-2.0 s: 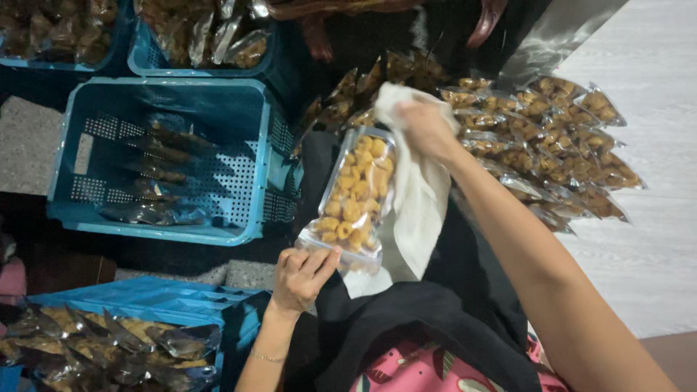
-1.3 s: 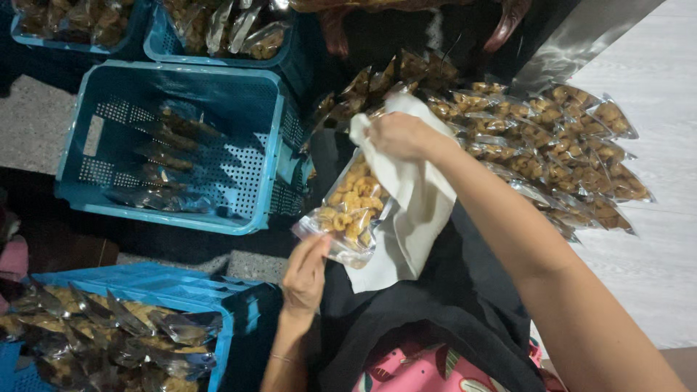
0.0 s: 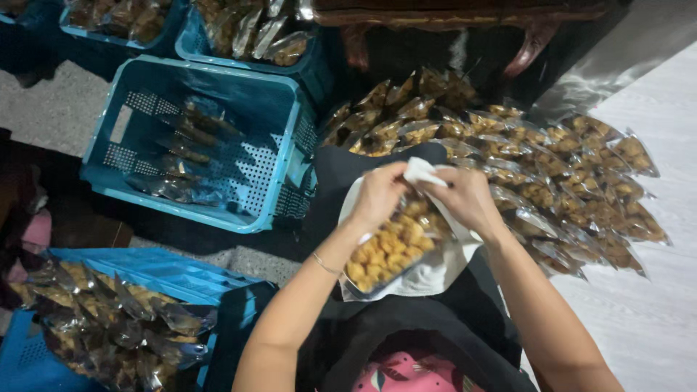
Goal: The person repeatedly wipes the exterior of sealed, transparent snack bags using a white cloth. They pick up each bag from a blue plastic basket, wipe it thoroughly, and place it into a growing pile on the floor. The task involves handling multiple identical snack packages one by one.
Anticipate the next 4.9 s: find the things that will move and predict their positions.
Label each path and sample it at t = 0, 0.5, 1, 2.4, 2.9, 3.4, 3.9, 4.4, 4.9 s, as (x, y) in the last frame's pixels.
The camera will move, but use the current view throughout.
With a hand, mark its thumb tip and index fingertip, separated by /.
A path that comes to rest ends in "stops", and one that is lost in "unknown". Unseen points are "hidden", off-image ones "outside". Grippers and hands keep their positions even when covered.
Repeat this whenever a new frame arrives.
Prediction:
white cloth: (436, 240) (428, 242) (429, 248) (423, 254) (417, 248) (410, 224) stops
clear silver-backed snack bag: (394, 242) (380, 201) (392, 203) (394, 201) (388, 198) (512, 160) (621, 261) (570, 217) (583, 261)
left hand: (406, 184)/(415, 171) (407, 143)/(406, 138) (438, 161)/(426, 150) (424, 146)/(421, 143) (419, 138)/(418, 136) (504, 122)/(521, 111) (634, 212)/(650, 196) (527, 121)/(537, 104) (140, 141)/(174, 144)
right hand: (423, 185)/(424, 177) (497, 212)/(493, 205) (466, 194)/(468, 181) (429, 159)/(426, 156) (448, 200)/(455, 196) (537, 175)/(533, 150) (672, 281)/(670, 262) (610, 237)/(619, 222) (454, 116)/(404, 131)

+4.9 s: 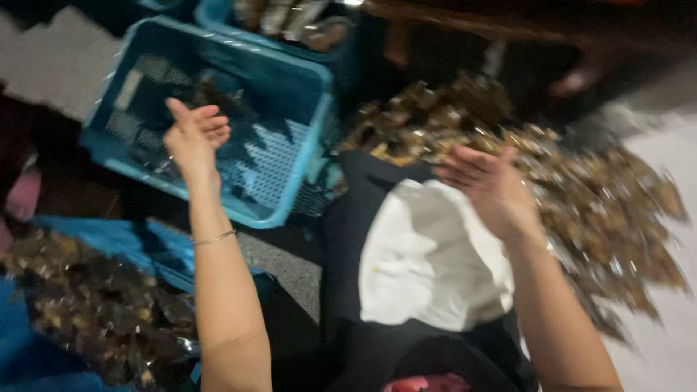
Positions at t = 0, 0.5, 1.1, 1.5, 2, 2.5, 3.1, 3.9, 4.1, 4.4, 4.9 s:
white cloth: (430, 256) (430, 256) (430, 256) (430, 256) (417, 278) (476, 273) (457, 234) (462, 245) (443, 241) (442, 265) (446, 232)
clear silver-backed snack bag: (223, 96) (226, 103) (247, 128) (290, 148) (427, 217) (410, 210) (403, 213) (409, 211) (387, 220) (426, 213) (403, 251)
left hand: (180, 102)/(212, 111) (226, 97)/(218, 102) (249, 119)/(251, 126) (219, 180)/(223, 170) (355, 220)/(361, 218) (343, 215)/(355, 212) (367, 230)/(377, 214) (379, 216)/(386, 212) (377, 221)/(385, 221) (386, 222)/(388, 226) (390, 274)/(397, 266)
right hand: (514, 146)/(452, 149) (280, 123)/(284, 120) (275, 117)/(277, 119) (483, 158)/(477, 153) (490, 268)/(497, 258) (625, 236)/(552, 218) (423, 267)/(428, 246) (464, 259)/(470, 225) (394, 225)/(405, 192) (529, 187)/(527, 176) (435, 247)/(432, 222)

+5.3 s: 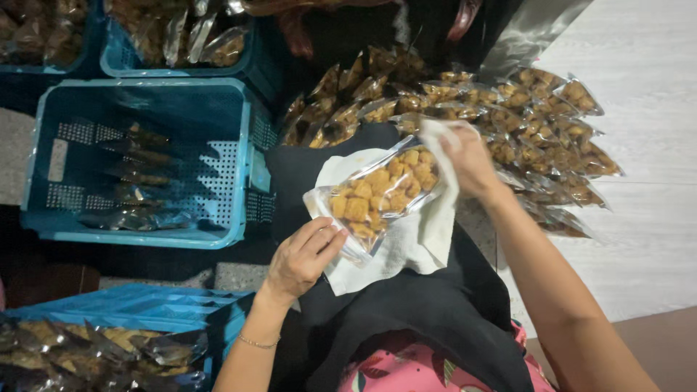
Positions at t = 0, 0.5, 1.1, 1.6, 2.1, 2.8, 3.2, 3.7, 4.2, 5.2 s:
white cloth: (419, 223) (399, 192) (413, 244) (399, 239) (401, 238) (419, 218) (410, 245) (416, 250) (427, 237) (425, 216)
clear silver-backed snack bag: (379, 196) (341, 224) (352, 188) (356, 220) (358, 221) (369, 223) (372, 228) (372, 232) (379, 239) (334, 238)
left hand: (332, 250)/(343, 234) (328, 246)/(338, 230) (308, 184)/(302, 163) (367, 159)/(364, 158) (362, 159)/(363, 155) (414, 167)/(398, 167) (403, 176)/(401, 169) (392, 176)/(384, 162) (378, 168)/(373, 165) (306, 213)/(308, 200)
right hand: (439, 141)/(441, 140) (347, 223)/(342, 184) (442, 171)/(430, 168) (406, 193)/(404, 178) (387, 171)/(391, 165) (499, 169)/(474, 161) (414, 200)/(423, 177) (409, 181)/(414, 168) (388, 176)/(387, 169) (387, 175)/(390, 149)

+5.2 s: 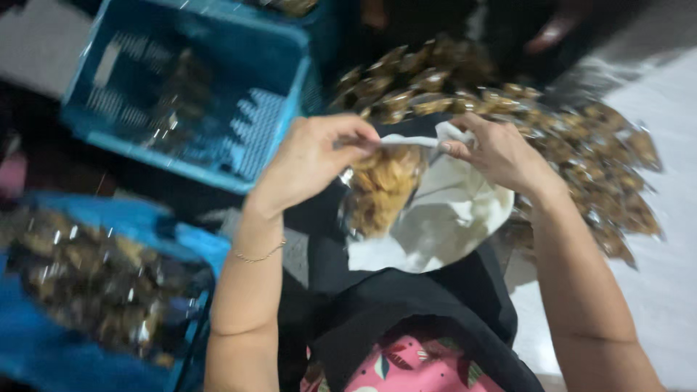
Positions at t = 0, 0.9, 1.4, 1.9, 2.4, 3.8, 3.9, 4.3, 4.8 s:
white cloth: (446, 212) (478, 197) (478, 197) (478, 197) (478, 197) (525, 224) (489, 216) (434, 216) (422, 196)
clear silver-backed snack bag: (383, 187) (282, 234) (242, 217) hidden hidden hidden hidden hidden hidden
clear silver-backed snack bag: (166, 136) (166, 136) (166, 136) (167, 149) (175, 121) (410, 177) (395, 183) (394, 187) (368, 175)
left hand: (368, 153)/(373, 141) (272, 244)/(268, 231) (178, 175)/(160, 168) (190, 151)/(171, 157) (191, 126)/(189, 124) (344, 190)/(350, 188) (350, 191)/(360, 188) (358, 184)/(361, 193) (366, 169)/(373, 175)
right hand: (444, 147)/(454, 123) (298, 225)/(289, 221) (229, 203)/(220, 198) (218, 153)/(214, 145) (313, 119)/(311, 106) (669, 237)/(615, 178) (493, 227)/(502, 166) (449, 172)/(459, 146) (391, 227)/(394, 181)

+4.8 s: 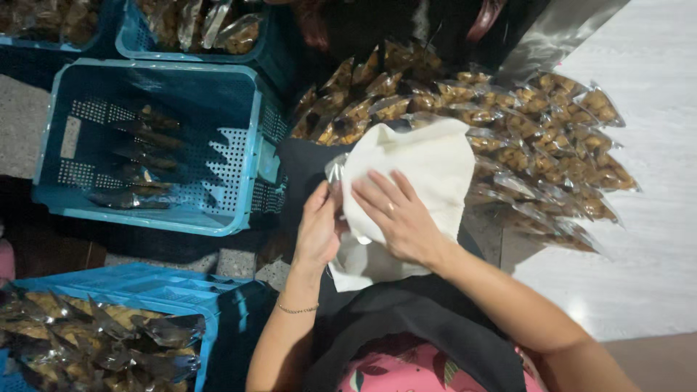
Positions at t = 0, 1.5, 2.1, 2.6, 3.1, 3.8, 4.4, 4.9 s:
white cloth: (403, 196) (470, 193) (456, 205) (417, 208) (423, 242) (417, 226) (416, 223) (441, 220)
clear silver-backed snack bag: (341, 191) (397, 179) (399, 183) (372, 201) (377, 183) (371, 204) (366, 209) (385, 206)
left hand: (338, 185)/(347, 189) (363, 242)/(374, 228) (351, 237)/(361, 222) (344, 239)/(352, 224) (325, 194)/(327, 179) (383, 139)/(382, 136) (375, 142)/(375, 135) (409, 147)/(400, 143)
right hand: (377, 235)/(368, 191) (459, 224)/(436, 191) (528, 131)/(515, 116) (399, 205)/(395, 160) (449, 181)/(441, 192) (440, 194)/(426, 175) (434, 185)/(424, 175) (525, 141)/(487, 148)

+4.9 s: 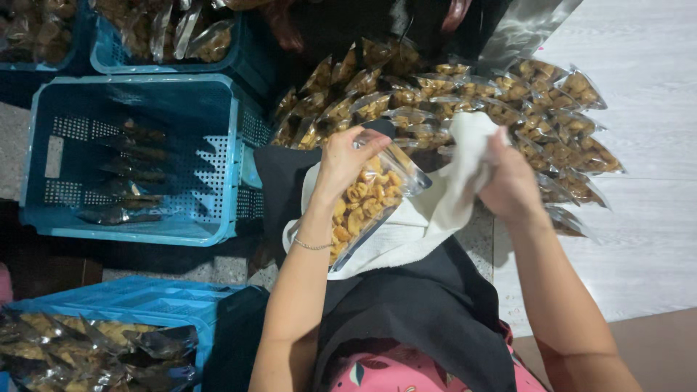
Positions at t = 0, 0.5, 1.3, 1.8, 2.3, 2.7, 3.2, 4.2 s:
white cloth: (425, 212) (412, 217) (398, 237) (406, 227) (415, 229) (390, 219) stops
clear silver-backed snack bag: (368, 199) (362, 202) (363, 208) (365, 204) (369, 202) (318, 194) (167, 338) (258, 281)
left hand: (388, 142)/(381, 139) (395, 147)/(385, 147) (371, 143)/(371, 139) (371, 139)/(372, 136) (376, 143)/(376, 141) (295, 138)/(301, 130) (163, 358)/(157, 331) (200, 270)/(192, 267)
right hand: (498, 131)/(464, 141) (436, 145)/(424, 152) (388, 161)/(395, 147) (395, 164)/(397, 156) (428, 194)/(441, 184) (368, 158)/(360, 133) (188, 328)/(169, 325) (227, 248)/(215, 238)

